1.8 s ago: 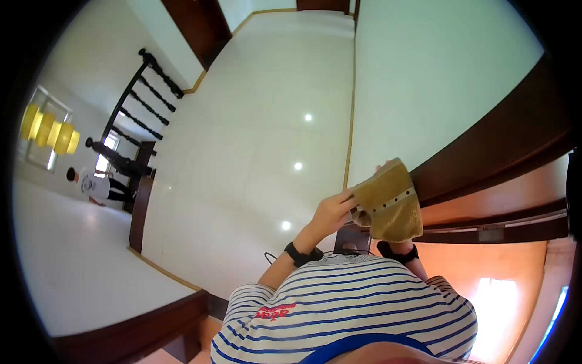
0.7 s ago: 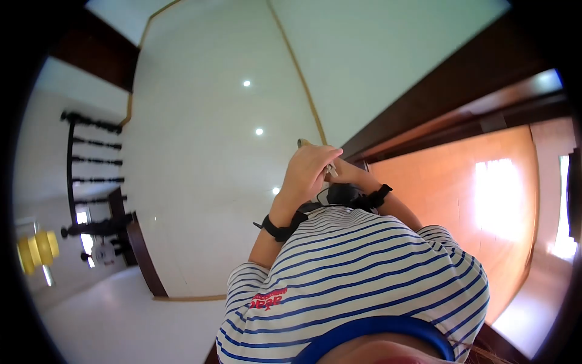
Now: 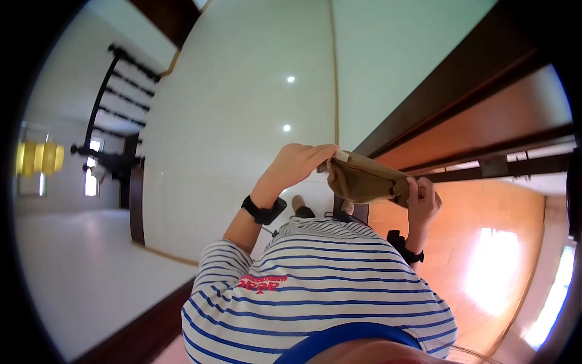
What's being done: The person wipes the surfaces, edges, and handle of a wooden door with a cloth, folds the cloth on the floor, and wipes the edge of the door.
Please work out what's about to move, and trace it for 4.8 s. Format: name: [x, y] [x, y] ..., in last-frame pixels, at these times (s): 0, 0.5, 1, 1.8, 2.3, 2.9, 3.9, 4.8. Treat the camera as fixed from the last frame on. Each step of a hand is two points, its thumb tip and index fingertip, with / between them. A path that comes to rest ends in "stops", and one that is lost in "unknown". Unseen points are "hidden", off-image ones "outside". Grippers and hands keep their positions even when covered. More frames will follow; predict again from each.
tan cleaning cloth: [371, 180] [407, 172] [483, 128] [394, 162] [418, 153] [454, 127] [411, 157] [387, 156]
left hand: [319, 158]/[334, 148] [339, 161]/[357, 151] [449, 126]/[470, 110] [379, 158]/[370, 137] [401, 148]/[409, 125] [440, 117]/[444, 102] [388, 161]/[392, 137] [361, 158]/[363, 147]
right hand: [408, 179]/[417, 182] [449, 178]/[457, 180] [481, 130]/[524, 136] [385, 161]/[385, 151] [407, 164]/[436, 151] [445, 135]/[476, 127] [413, 158]/[419, 146] [382, 160]/[380, 150]

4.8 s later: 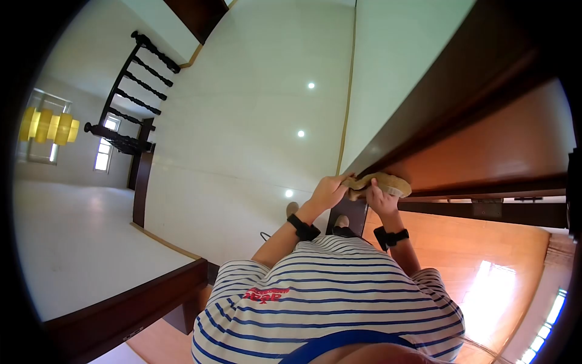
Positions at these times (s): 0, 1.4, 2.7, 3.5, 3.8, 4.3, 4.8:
tan cleaning cloth: [375, 184] [357, 172] [451, 154] [379, 178] [322, 162] [236, 119] [221, 70]
left hand: [346, 183]/[351, 171] [331, 164]/[328, 159] [425, 143]/[417, 96] [357, 168]/[359, 149] [318, 163]/[330, 147] [248, 137]/[251, 136] [210, 61]/[214, 57]
right hand: [370, 187]/[368, 177] [371, 174]/[365, 164] [466, 152]/[490, 142] [378, 186]/[385, 182] [326, 175]/[324, 167] [231, 109]/[229, 100] [235, 75]/[240, 76]

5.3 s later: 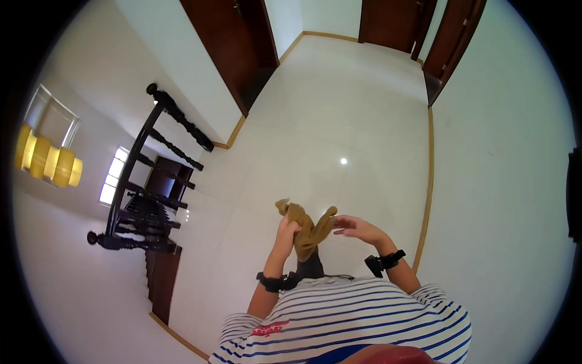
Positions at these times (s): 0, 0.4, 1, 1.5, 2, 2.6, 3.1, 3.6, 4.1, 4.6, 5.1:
tan cleaning cloth: [307, 230] [327, 119] [298, 32] [305, 22] [281, 11] [293, 7] outside outside outside outside outside
brown wooden door with metal handle: [392, 24] [392, 24] [392, 24] [392, 24] [392, 24] [392, 24] [392, 24] [392, 24] [392, 24] outside outside
left hand: [297, 226]/[303, 214] [315, 108]/[316, 105] [303, 33]/[298, 31] [300, 10]/[301, 11] [271, 11]/[262, 9] [283, 1]/outside outside outside outside outside outside
right hand: [338, 237]/[330, 225] [362, 123]/[363, 127] [318, 52]/[320, 50] [314, 33]/[314, 34] [298, 10]/[305, 10] [304, 12]/[308, 15] [349, 5]/[349, 6] outside outside outside outside

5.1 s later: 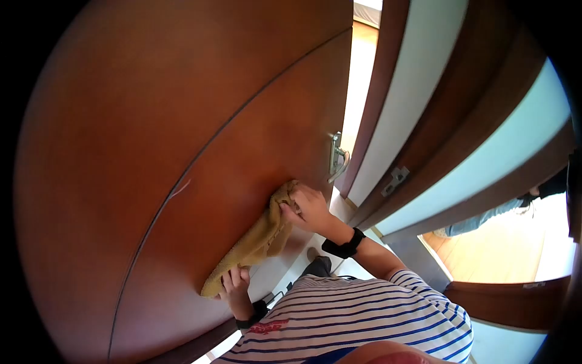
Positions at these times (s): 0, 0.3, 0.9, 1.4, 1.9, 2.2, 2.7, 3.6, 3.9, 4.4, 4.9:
tan cleaning cloth: [256, 241] [191, 205] [204, 128] [177, 182] [184, 213] [179, 198] [184, 191] [275, 361] outside outside outside
brown wooden door with metal handle: [186, 159] [146, 151] [140, 165] [88, 229] [95, 281] [92, 291] [153, 290] [146, 232] stops
left hand: [235, 266]/[229, 260] [188, 231]/[180, 222] [190, 154]/[187, 137] [177, 215]/[167, 200] [201, 235]/[178, 233] [195, 192]/[174, 187] [203, 243]/[180, 257] [277, 363]/outside outside outside outside
right hand: [283, 204]/[295, 201] [213, 152]/[218, 148] [233, 88]/[231, 85] [193, 135]/[192, 132] [183, 170]/[183, 166] [183, 171]/[183, 167] [184, 130]/[180, 129] [267, 359]/[265, 361] outside outside outside

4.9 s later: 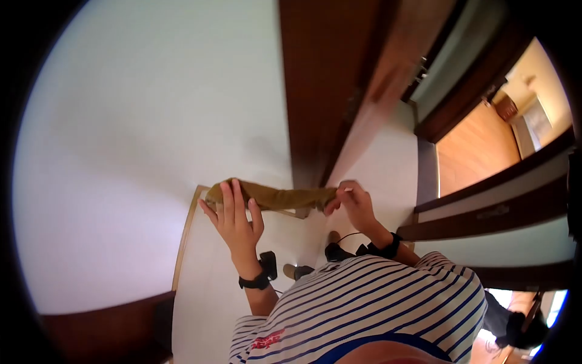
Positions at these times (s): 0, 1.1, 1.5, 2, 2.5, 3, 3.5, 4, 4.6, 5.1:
tan cleaning cloth: [276, 197] [344, 102] [362, 78] [367, 86] [374, 83] [376, 87] [312, 38] [322, 40] [308, 22] [236, 124]
brown wooden door with metal handle: [387, 96] [387, 96] [245, 55] [253, 51] [272, 28] [287, 34] [304, 0] [328, 8] outside [312, 15]
left hand: [246, 199]/[231, 181] [317, 104]/[326, 86] [340, 93]/[343, 81] [342, 95]/[344, 84] [337, 85]/[343, 77] [334, 81]/[343, 74] [298, 47]/[308, 42] [312, 38]/[319, 38] [282, 23]/[292, 20] [255, 112]/[269, 113]
right hand: [334, 195]/[332, 195] [375, 83]/[381, 81] [372, 63]/[376, 62] [385, 70]/[384, 65] [399, 71]/[400, 69] [415, 85]/[415, 83] [344, 35]/[343, 30] [335, 48]/[336, 37] [346, 18]/[344, 12] [199, 136]/[207, 132]

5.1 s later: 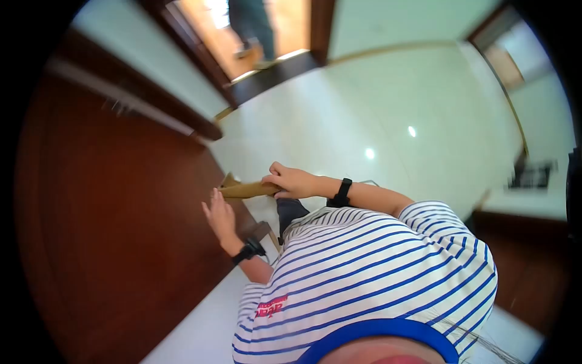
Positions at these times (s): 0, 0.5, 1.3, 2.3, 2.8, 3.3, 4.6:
tan cleaning cloth: [246, 189] [404, 170] [453, 140] [526, 190] [549, 207] hidden [570, 207]
left hand: [226, 205]/[219, 190] [379, 196]/[376, 181] [435, 115]/[441, 116] [519, 162]/[517, 159] [547, 188]/[545, 190] unknown
right hand: [278, 192]/[269, 184] [430, 163]/[428, 153] [469, 166]/[469, 166] [530, 216]/[533, 215] [550, 222]/[553, 227] unknown

